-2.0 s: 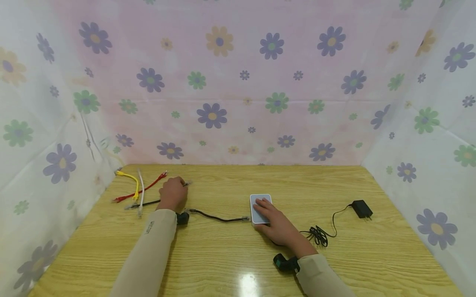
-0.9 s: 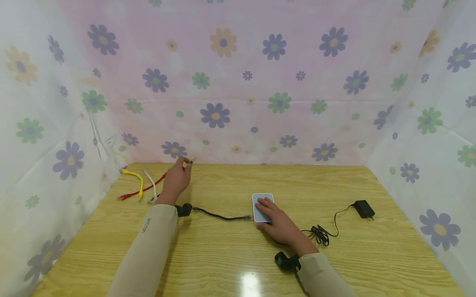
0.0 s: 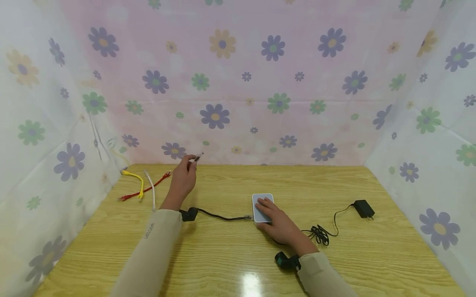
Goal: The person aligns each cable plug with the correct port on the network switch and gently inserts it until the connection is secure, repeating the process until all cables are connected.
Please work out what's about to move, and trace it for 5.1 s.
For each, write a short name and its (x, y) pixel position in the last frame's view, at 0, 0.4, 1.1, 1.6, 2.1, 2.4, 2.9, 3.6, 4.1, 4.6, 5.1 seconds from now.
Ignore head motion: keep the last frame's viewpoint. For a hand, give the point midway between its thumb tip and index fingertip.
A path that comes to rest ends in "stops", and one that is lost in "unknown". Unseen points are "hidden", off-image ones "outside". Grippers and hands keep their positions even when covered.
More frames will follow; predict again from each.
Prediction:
black ethernet cable: (196, 159) (194, 182) (203, 196) (207, 201) (212, 206) (215, 209) (217, 211) stops
left hand: (192, 159) (206, 170) (218, 189) (224, 197) (229, 203) (232, 207) (235, 211) (238, 213) stops

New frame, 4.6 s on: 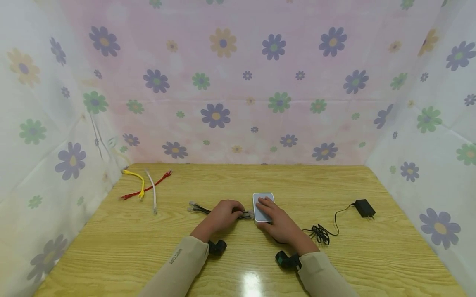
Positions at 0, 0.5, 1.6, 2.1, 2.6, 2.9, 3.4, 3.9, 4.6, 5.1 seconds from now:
left hand: (239, 212) (241, 212) (242, 212) (241, 212) (230, 209) (223, 207) (210, 204) (197, 202) (179, 201) (162, 201)

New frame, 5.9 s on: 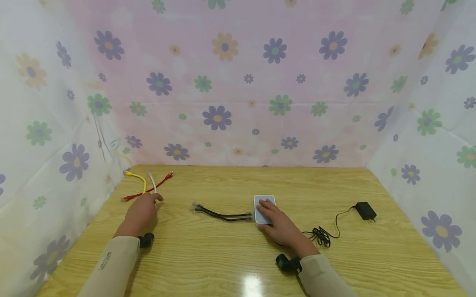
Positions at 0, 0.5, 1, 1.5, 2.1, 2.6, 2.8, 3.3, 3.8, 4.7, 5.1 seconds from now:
white ethernet cable: (155, 191) (155, 190) (156, 190) (158, 184) (161, 183) (171, 181) (176, 182) (188, 188) (194, 192) (204, 197) (208, 197)
left hand: (153, 204) (151, 203) (158, 204) (168, 195) (175, 188) (183, 185) (188, 185) (201, 190) (208, 193) (221, 198) (225, 198)

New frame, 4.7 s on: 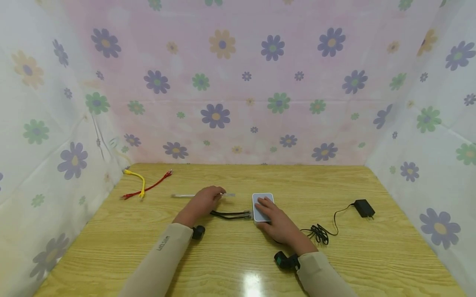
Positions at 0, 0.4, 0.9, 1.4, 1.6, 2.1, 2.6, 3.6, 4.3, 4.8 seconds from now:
white ethernet cable: (202, 196) (206, 195) (210, 198) (214, 200) (215, 200) (217, 202) (217, 206) stops
left hand: (219, 196) (224, 196) (229, 199) (231, 202) (233, 202) (235, 204) (236, 207) stops

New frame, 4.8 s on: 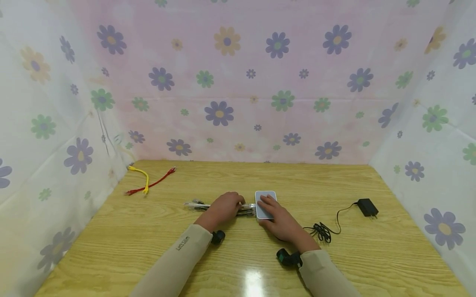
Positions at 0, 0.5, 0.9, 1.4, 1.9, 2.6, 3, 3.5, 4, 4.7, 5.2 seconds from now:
left hand: (239, 206) (239, 206) (239, 206) (241, 206) (242, 206) (243, 207) (243, 206) (242, 207) (237, 207) (219, 201) (206, 198)

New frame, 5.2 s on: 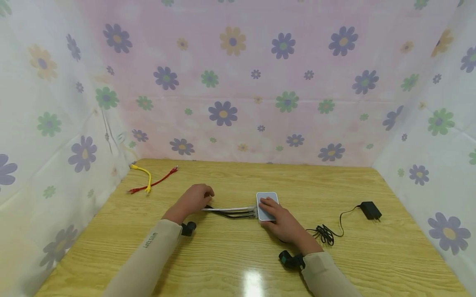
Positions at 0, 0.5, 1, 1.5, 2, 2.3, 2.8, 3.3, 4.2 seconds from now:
left hand: (208, 198) (195, 194) (179, 191) (165, 189) (155, 186) (151, 188) (150, 191) (147, 192) (153, 188)

